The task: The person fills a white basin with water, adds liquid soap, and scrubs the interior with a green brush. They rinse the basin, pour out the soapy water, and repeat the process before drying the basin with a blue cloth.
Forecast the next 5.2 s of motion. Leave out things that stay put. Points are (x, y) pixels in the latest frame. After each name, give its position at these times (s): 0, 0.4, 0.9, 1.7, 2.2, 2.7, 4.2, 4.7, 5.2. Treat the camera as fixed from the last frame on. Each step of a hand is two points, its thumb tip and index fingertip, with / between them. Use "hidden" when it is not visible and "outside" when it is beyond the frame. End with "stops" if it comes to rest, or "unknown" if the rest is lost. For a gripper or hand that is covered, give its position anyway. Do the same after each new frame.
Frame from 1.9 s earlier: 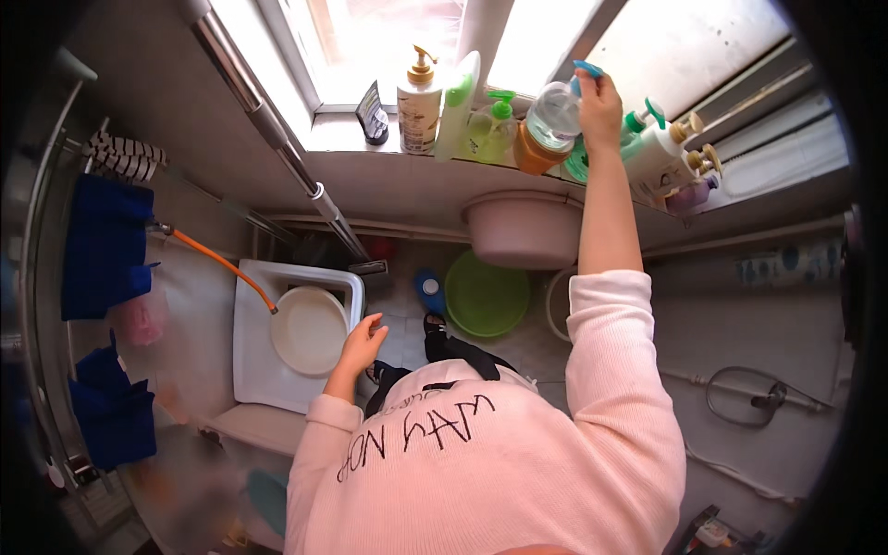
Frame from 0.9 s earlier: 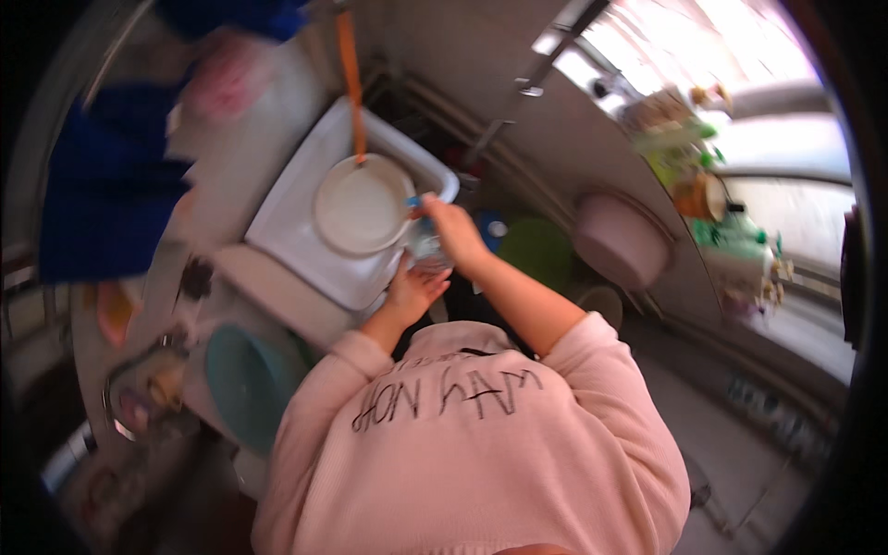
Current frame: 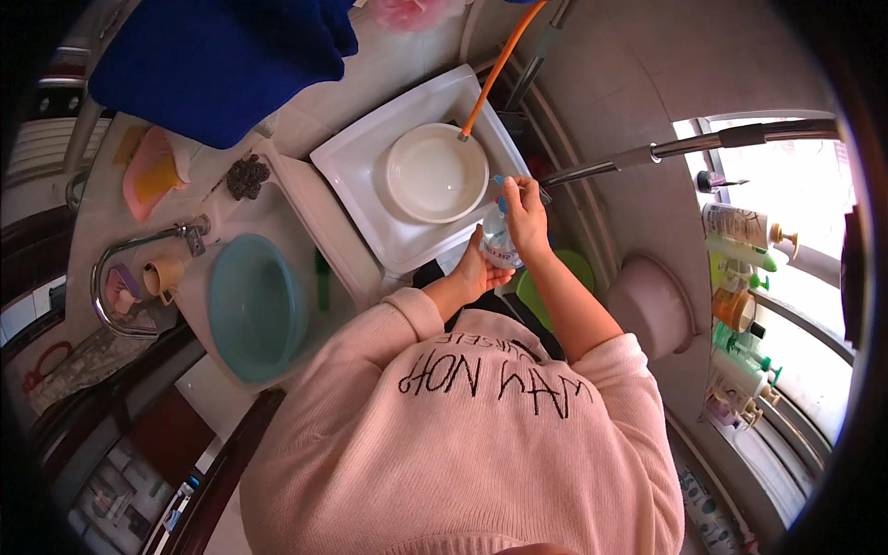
clear soap bottle with blue pump: (499, 232) (493, 227) (495, 231) (487, 206) (606, 249) (742, 304) (757, 317) stops
left hand: (475, 224)/(509, 248) (470, 221)/(506, 237) (469, 225)/(505, 242) (481, 215)/(511, 231) (618, 253)/(617, 265) (669, 300)/(662, 301) (521, 252)/(520, 252) (419, 259)/(421, 263) (439, 286)/(444, 292)
right hand: (506, 183)/(511, 184) (496, 182)/(503, 175) (500, 186)/(504, 179) (527, 207)/(536, 196) (679, 287)/(683, 282) (784, 346)/(784, 344) (559, 246)/(564, 233) (489, 213)/(489, 215) (471, 193)/(484, 195)

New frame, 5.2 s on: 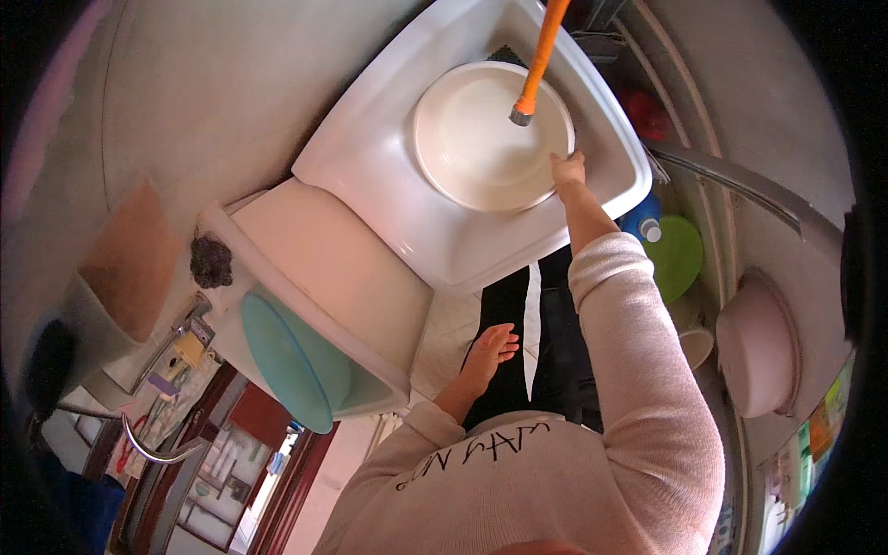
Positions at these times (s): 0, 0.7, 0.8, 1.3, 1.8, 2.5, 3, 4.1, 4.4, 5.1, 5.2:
round white plastic basin: (494, 136) (465, 193) (473, 170) (507, 166) (509, 183) (512, 216) (510, 196) (513, 255) (493, 272) (491, 303) (493, 302)
green scrub brush: hidden hidden (347, 347) (347, 347) (347, 347) (347, 347) (347, 347) (370, 303) (347, 362) (450, 351) (450, 351)
left hand: (504, 330)/(512, 328) (510, 339)/(520, 332) (510, 340)/(520, 331) (505, 367)/(516, 352) (449, 389)/(462, 375) (468, 395)/(481, 379) (496, 400)/(508, 382) (376, 307)/(369, 306) (359, 355)/(356, 353) (383, 344)/(361, 310) (384, 345)/(385, 309)
right hand: (549, 157)/(569, 155) (538, 220)/(541, 226) (547, 207)/(548, 215) (573, 203)/(572, 212) (569, 229)/(565, 230) (573, 243)/(573, 245) (582, 221)/(582, 227) (594, 298)/(586, 297) (574, 317)/(566, 311) (596, 333)/(585, 323) (603, 336)/(592, 325)

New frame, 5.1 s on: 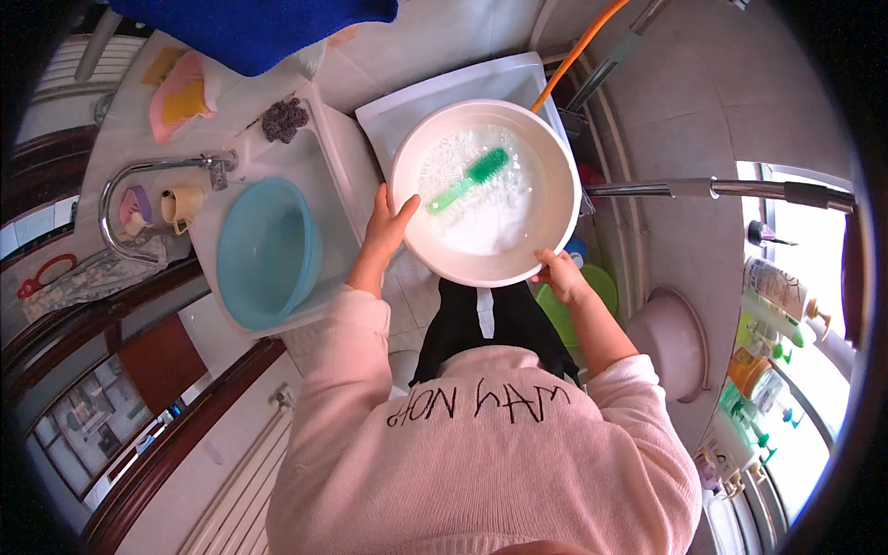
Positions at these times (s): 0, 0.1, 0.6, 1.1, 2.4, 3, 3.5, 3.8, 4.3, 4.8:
round white plastic basin: (486, 193) (487, 192) (506, 183) (525, 170) (506, 158) (483, 136) (493, 139) (526, 163) (520, 160) (531, 185)
green scrub brush: (469, 179) (469, 179) (469, 179) (536, 172) (558, 105) (472, 217) (541, 184) (478, 167) (461, 197) (532, 142)
left hand: (414, 195)/(394, 184) (415, 194)/(406, 195) (437, 236)/(438, 225) (476, 235)/(471, 218) (456, 217)/(452, 203) (445, 198)/(455, 197) (451, 209)/(458, 203) (465, 224)/(475, 219) (474, 224)/(482, 220) (489, 238)/(495, 237)
right hand: (540, 251)/(531, 251) (545, 250)/(537, 250) (570, 217)/(580, 206) (521, 175)/(536, 187) (565, 114)/(556, 101) (493, 219)/(489, 217) (554, 179)/(556, 178) (496, 176)/(495, 167) (470, 201)/(469, 192) (533, 138)/(527, 141)

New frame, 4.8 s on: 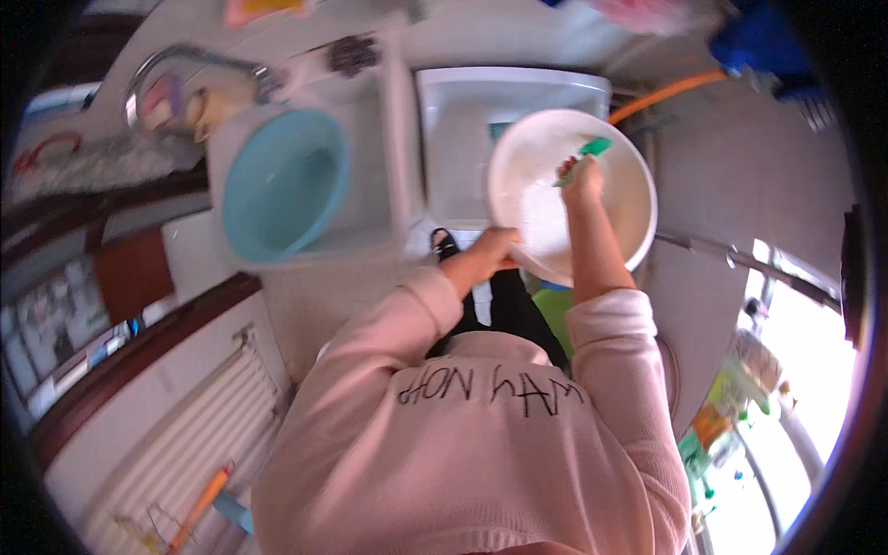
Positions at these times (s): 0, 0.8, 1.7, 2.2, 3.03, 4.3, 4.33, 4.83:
round white plastic basin: (570, 196) (548, 177) (532, 120) (546, 152) (542, 143) (549, 148) (549, 149) (562, 162)
green scrub brush: (584, 157) (579, 114) (520, 203) (593, 91) (521, 169) (581, 80) (596, 89) (512, 153)
left hand: (519, 233)/(522, 233) (496, 214)/(492, 192) (485, 173)/(485, 172) (485, 196)/(486, 189) (490, 200)/(497, 198) (485, 188)/(487, 181) (485, 187)/(487, 181) (489, 207)/(499, 206)
right hand: (582, 153)/(575, 155) (606, 139)/(587, 123) (543, 216)/(530, 198) (610, 115)/(597, 105) (538, 184)/(523, 174) (612, 103)/(589, 81) (621, 107)/(598, 83) (520, 169)/(522, 155)

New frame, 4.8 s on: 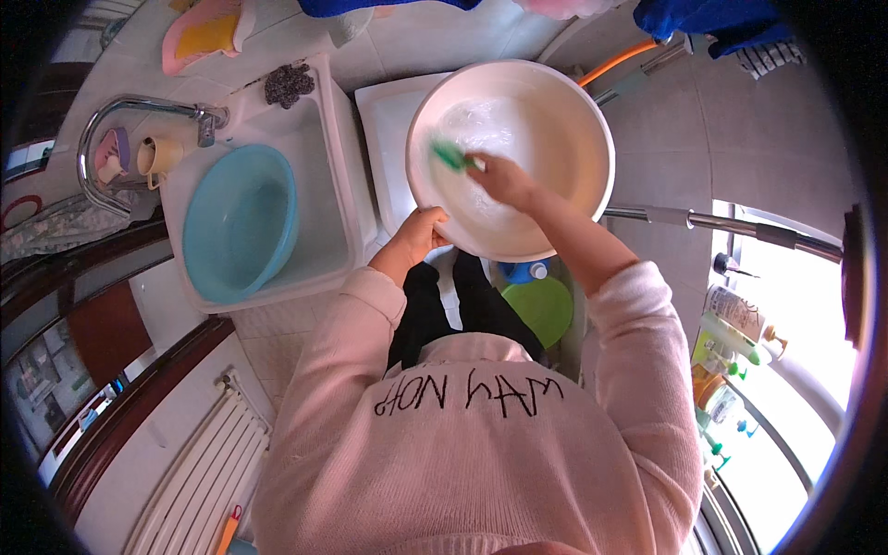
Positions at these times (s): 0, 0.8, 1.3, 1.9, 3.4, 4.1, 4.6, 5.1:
round white plastic basin: (511, 160) (481, 145) (477, 142) (492, 172) (437, 153) (429, 173) (413, 185) (358, 190)
green scrub brush: (459, 158) (547, 155) (463, 214) (535, 107) (506, 143) (538, 147) (492, 95) (378, 87)
left hand: (444, 215)/(453, 212) (432, 203)/(425, 186) (436, 201)/(426, 186) (437, 212)/(435, 205) (404, 210)/(397, 197) (393, 240)/(394, 231) (384, 263)/(394, 253) (368, 269)/(380, 261)
right hand: (469, 172)/(470, 158) (560, 164)/(559, 157) (480, 222)/(478, 226) (561, 114)/(538, 97) (522, 163)/(523, 155) (540, 173)/(540, 153) (524, 127)/(510, 124) (403, 133)/(411, 99)

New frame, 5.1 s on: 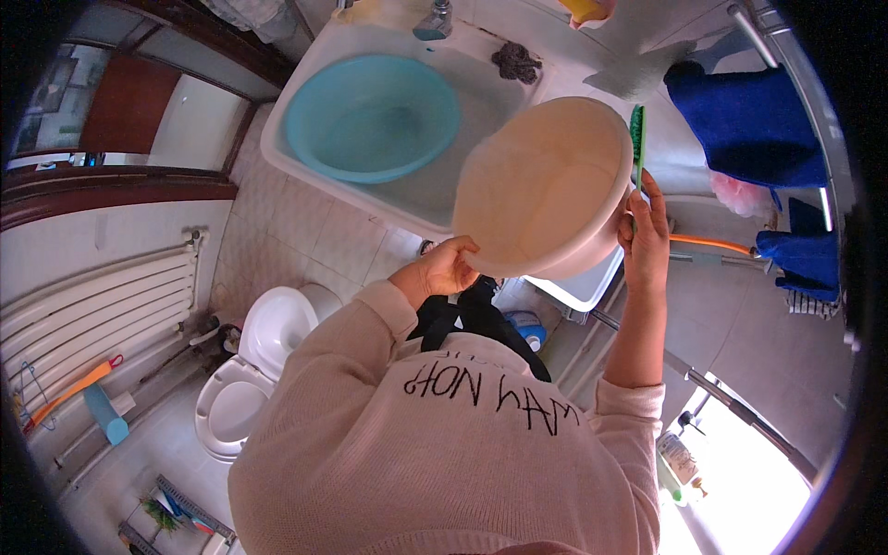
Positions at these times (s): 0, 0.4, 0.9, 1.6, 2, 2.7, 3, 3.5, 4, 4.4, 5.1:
round white plastic basin: (544, 187) (550, 192) (557, 236) (431, 296) (312, 344) (260, 345) (254, 353) (248, 362) (251, 340) (245, 327) (432, 306)
green scrub brush: (638, 153) (647, 160) (635, 275) (540, 285) (353, 301) (236, 324) (232, 346) (233, 357) (266, 305) (297, 297) (513, 324)
left hand: (474, 245)/(486, 246) (481, 244)/(489, 246) (508, 278)/(507, 275) (404, 357)/(413, 350) (328, 388)/(337, 380) (329, 405)/(335, 389) (333, 408)/(338, 392) (331, 404)/(336, 389) (331, 405)/(337, 389) (328, 396)/(335, 382) (384, 358)/(394, 355)
right hand: (637, 192)/(640, 174) (637, 201)/(646, 179) (632, 279)/(627, 282) (525, 308)/(523, 286) (350, 319)/(354, 312) (254, 337)/(254, 325) (251, 352)/(247, 340) (250, 361)/(245, 349) (260, 316)/(265, 314) (287, 304)/(288, 301) (496, 324)/(489, 317)

